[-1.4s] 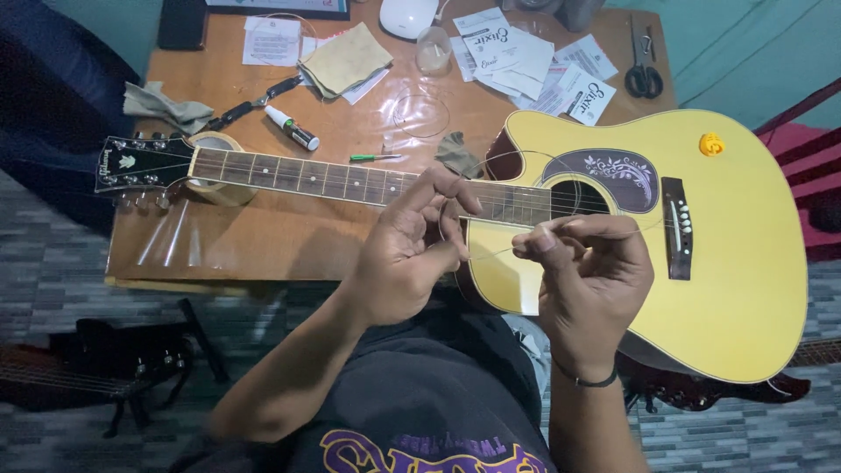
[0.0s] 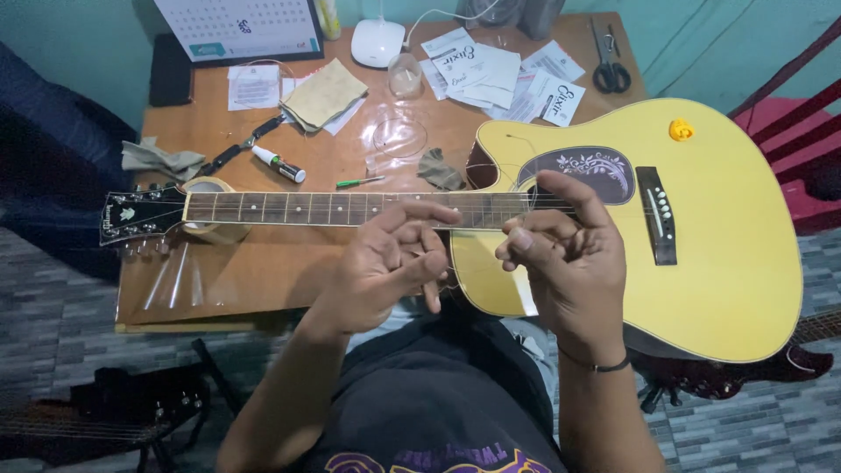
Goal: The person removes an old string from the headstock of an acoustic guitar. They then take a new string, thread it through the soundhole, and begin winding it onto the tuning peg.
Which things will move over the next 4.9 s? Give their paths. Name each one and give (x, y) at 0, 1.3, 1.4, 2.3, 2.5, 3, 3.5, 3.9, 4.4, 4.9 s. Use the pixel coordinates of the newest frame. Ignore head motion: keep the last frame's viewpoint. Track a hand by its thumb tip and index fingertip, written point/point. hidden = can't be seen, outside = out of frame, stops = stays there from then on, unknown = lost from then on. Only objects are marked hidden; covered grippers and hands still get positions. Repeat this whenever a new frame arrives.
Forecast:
thin metal guitar string: (478, 230) (455, 287) (461, 272) (467, 264) (465, 271) (468, 278) (446, 277) (455, 273) (449, 264) (462, 273)
left hand: (441, 261)/(456, 220) (439, 236)/(448, 258) (441, 237)/(447, 258) (453, 274)/(417, 287) (425, 265)/(415, 295) (450, 302)/(414, 301) (448, 244)/(429, 251) (424, 258)/(446, 244) (403, 204)/(415, 220) (423, 225)/(395, 293)
right hand: (514, 235)/(540, 180) (486, 268)/(474, 242) (488, 266)/(493, 211) (505, 288)/(512, 229) (509, 287)/(521, 234) (517, 282)/(511, 237) (475, 299)/(461, 248) (481, 277)/(473, 271) (523, 300)/(501, 298) (533, 272)/(539, 287)

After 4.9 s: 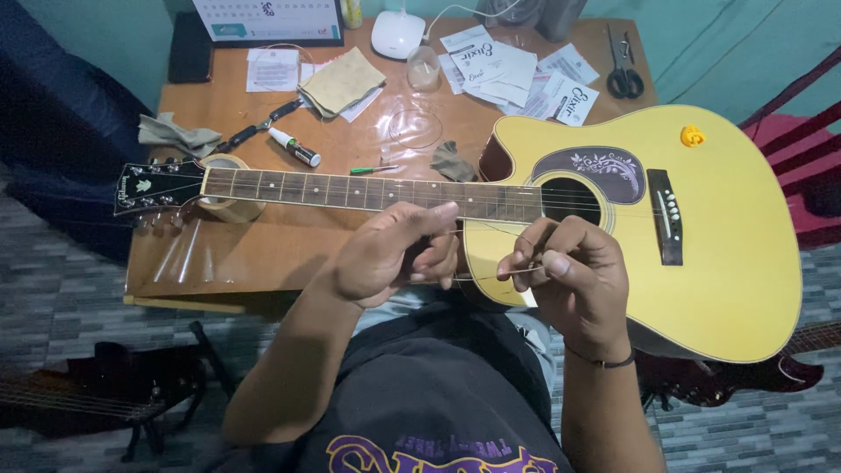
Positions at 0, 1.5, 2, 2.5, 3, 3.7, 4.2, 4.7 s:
thin metal guitar string: (484, 255) (478, 229) (475, 237) (474, 238) (475, 240) (487, 250) (491, 268) (479, 244)
left hand: (450, 205)/(418, 270) (431, 175)/(453, 221) (403, 160)/(434, 192) (398, 161)/(425, 191) (407, 158)/(430, 198) (416, 173)/(443, 211) (422, 200)/(458, 240) (428, 192)/(445, 223)
right hand: (552, 258)/(556, 274) (540, 230)/(526, 224) (505, 248)/(503, 241) (502, 256)/(525, 237) (503, 274)/(503, 246) (526, 245)/(528, 232) (498, 261)/(506, 253) (510, 246)/(519, 236)

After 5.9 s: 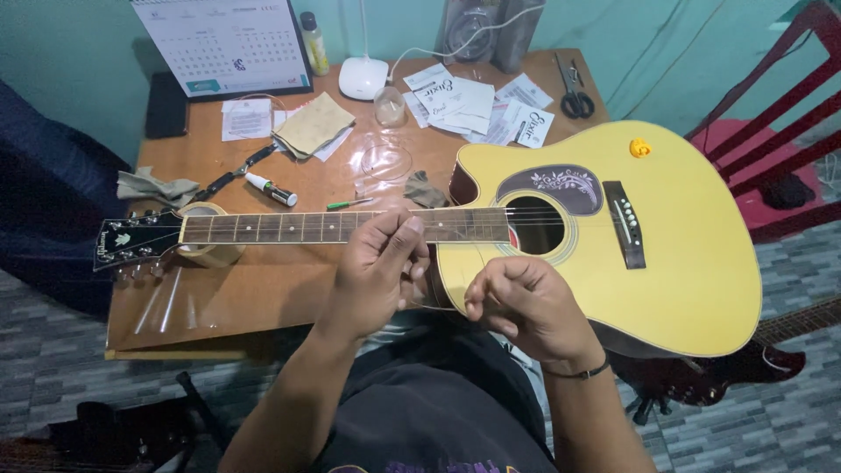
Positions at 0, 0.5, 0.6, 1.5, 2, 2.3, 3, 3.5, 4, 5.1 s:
thin metal guitar string: (457, 268) (449, 260) (455, 251) (459, 258) (485, 244) (513, 235) (489, 269) (472, 249) (459, 254) (470, 253)
left hand: (419, 217)/(424, 254) (384, 227)/(396, 260) (364, 241)/(390, 222) (440, 242)/(390, 162) (518, 321)/(481, 237) (512, 347)/(516, 286) (511, 362)/(503, 272) (471, 266)/(382, 211) (477, 273)/(395, 214) (423, 237)/(409, 259)
right hand: (492, 275)/(473, 292) (508, 238)/(493, 232) (519, 238)/(501, 232) (472, 259)/(465, 249) (496, 235)/(484, 223) (525, 242)/(510, 228) (496, 281)/(492, 300) (486, 268)/(482, 258) (475, 269)/(474, 255) (517, 263)/(521, 244)

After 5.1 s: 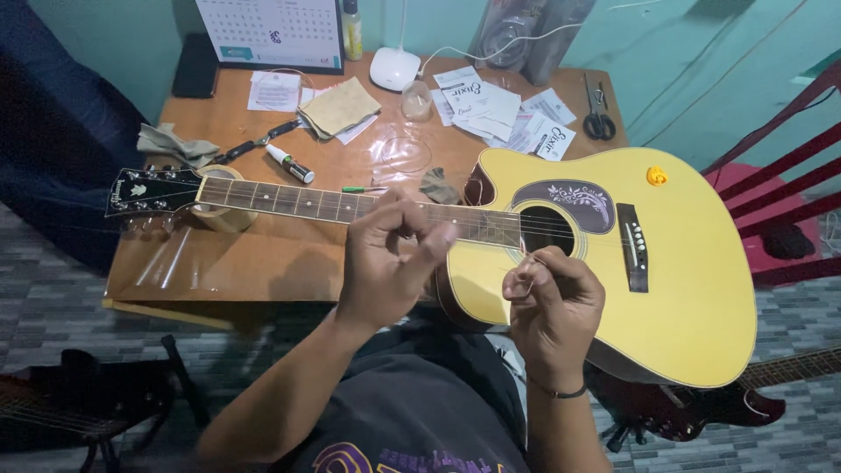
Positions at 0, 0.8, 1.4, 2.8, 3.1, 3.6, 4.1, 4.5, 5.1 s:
thin metal guitar string: (491, 250) (507, 250) (497, 244) (495, 286) (496, 287) (508, 282) (500, 267) (482, 274) (474, 261)
left hand: (451, 226)/(432, 247) (389, 237)/(361, 157) (385, 201)/(401, 243) (467, 227)/(473, 296) (472, 243)/(462, 313) (470, 251)/(470, 273) (465, 241)/(451, 282) (420, 207)/(425, 264) (424, 200)/(441, 232)
right hand: (535, 267)/(542, 249) (604, 266)/(607, 255) (584, 256)/(585, 243) (506, 310)/(508, 298) (509, 308)/(500, 301) (558, 286)/(542, 297) (550, 280)/(541, 284) (550, 324)/(528, 247) (497, 299)/(490, 282)

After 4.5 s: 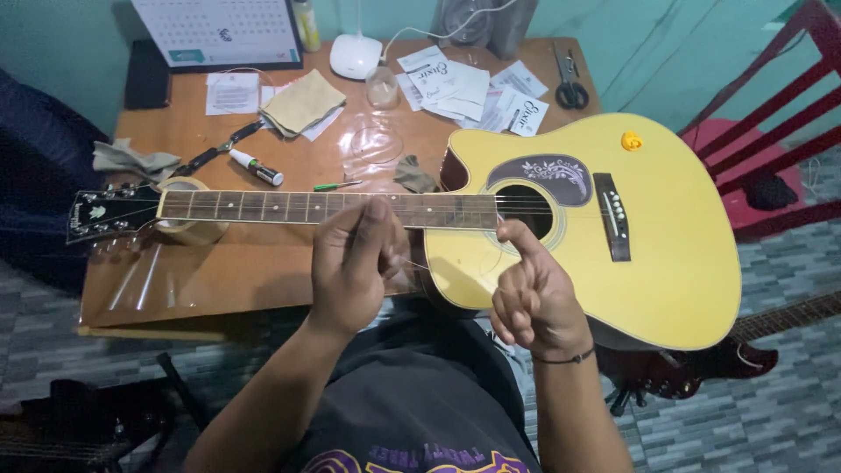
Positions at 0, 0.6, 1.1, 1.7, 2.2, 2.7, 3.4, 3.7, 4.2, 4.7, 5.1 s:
thin metal guitar string: (452, 263) (444, 251) (463, 259) (450, 253) (429, 266) (418, 268) (422, 261) (434, 264) (449, 259) (458, 248) (446, 257)
left hand: (377, 202)/(390, 260) (382, 194)/(405, 224) (436, 227)/(444, 254) (407, 201)/(422, 226) (375, 192)/(396, 215) (381, 200)/(401, 217) (366, 195)/(384, 225) (394, 204)/(407, 236) (413, 214)/(427, 246) (417, 217)/(419, 250) (407, 209)/(411, 244)
right hand: (526, 307)/(500, 229) (473, 286)/(465, 270) (471, 279)/(474, 269) (489, 277)/(476, 249) (463, 275)/(457, 260) (440, 309)/(452, 199) (452, 285)/(450, 270) (452, 280)/(452, 267) (525, 256)/(473, 226) (505, 266)/(480, 276) (464, 270)/(479, 238)

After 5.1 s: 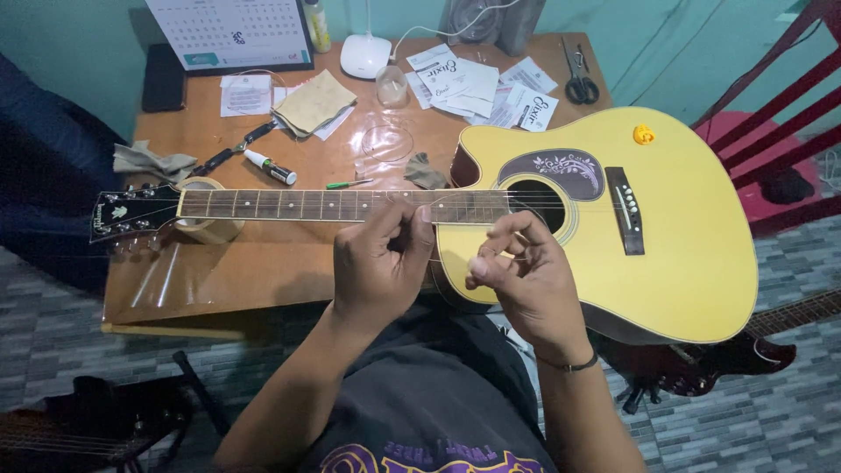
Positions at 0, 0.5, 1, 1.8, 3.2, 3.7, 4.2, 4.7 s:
thin metal guitar string: (457, 252) (441, 251) (454, 251) (464, 249) (496, 223) (440, 234) (454, 235) (455, 253)
left hand: (419, 205)/(423, 240) (368, 174)/(383, 195) (415, 198)/(428, 225) (426, 202)/(423, 235) (371, 225)/(370, 231) (287, 177)/(361, 217) (402, 197)/(414, 242) (417, 195)/(427, 246)
right hand: (475, 265)/(489, 233) (488, 309)/(502, 215) (481, 263)/(492, 253) (511, 278)/(483, 306) (652, 227)/(661, 230) (513, 230)/(520, 230) (483, 237)/(481, 232) (485, 296)/(465, 280)

